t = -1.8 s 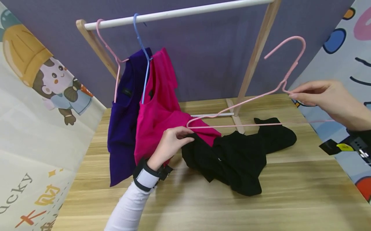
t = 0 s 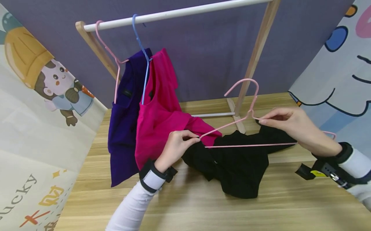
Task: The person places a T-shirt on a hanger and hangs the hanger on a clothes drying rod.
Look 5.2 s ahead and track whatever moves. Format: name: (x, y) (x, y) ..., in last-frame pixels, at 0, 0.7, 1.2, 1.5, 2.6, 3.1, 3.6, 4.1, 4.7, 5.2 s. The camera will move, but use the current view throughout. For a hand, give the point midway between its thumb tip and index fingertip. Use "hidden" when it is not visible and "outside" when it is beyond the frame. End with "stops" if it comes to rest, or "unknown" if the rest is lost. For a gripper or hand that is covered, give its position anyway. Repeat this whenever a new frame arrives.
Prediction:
pink wire hanger: (251, 114) (246, 104) (255, 106) (258, 107) (221, 126) (216, 129) (209, 121) (199, 114) (194, 116) (197, 119)
black T-shirt: (237, 160) (233, 158) (232, 160) (234, 160) (232, 159) (231, 160) (227, 157) (224, 153) (225, 149) (229, 147)
left hand: (201, 139) (204, 125) (199, 135) (199, 137) (218, 135) (213, 139) (206, 134) (199, 126) (193, 129) (196, 132)
right hand: (265, 119) (260, 112) (268, 115) (271, 115) (235, 131) (230, 132) (232, 161) (233, 176) (274, 153) (300, 129)

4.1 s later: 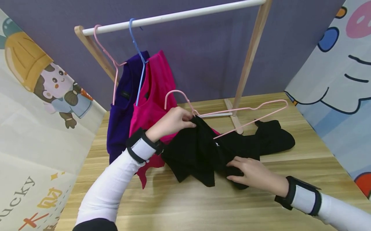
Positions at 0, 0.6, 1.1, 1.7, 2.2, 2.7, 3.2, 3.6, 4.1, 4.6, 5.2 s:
pink wire hanger: (195, 114) (191, 116) (194, 119) (194, 121) (200, 124) (204, 125) (209, 126) (212, 124) (213, 122) (210, 114) (223, 107)
black T-shirt: (220, 152) (222, 148) (225, 145) (225, 144) (224, 147) (222, 150) (220, 150) (220, 150) (221, 149) (223, 149) (224, 148)
left hand: (196, 126) (190, 128) (193, 132) (193, 135) (200, 135) (203, 136) (208, 136) (212, 133) (211, 132) (203, 130) (192, 130)
right hand: (230, 174) (269, 151) (293, 127) (286, 112) (266, 120) (261, 129) (244, 131) (235, 125) (241, 123) (251, 121) (264, 124)

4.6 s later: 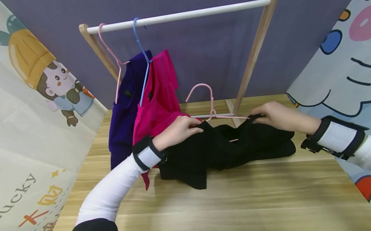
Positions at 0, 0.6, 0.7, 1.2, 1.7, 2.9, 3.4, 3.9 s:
pink wire hanger: (213, 114) (226, 107) (228, 110) (226, 118) (228, 107) (230, 40) (214, 42) (210, 50)
black T-shirt: (225, 150) (226, 148) (228, 149) (232, 152) (235, 153) (238, 112) (220, 111) (216, 113)
left hand: (206, 130) (195, 130) (193, 128) (191, 119) (183, 117) (177, 123) (178, 127) (183, 130)
right hand: (253, 122) (267, 125) (269, 130) (267, 159) (269, 144) (244, 86) (221, 82) (216, 94)

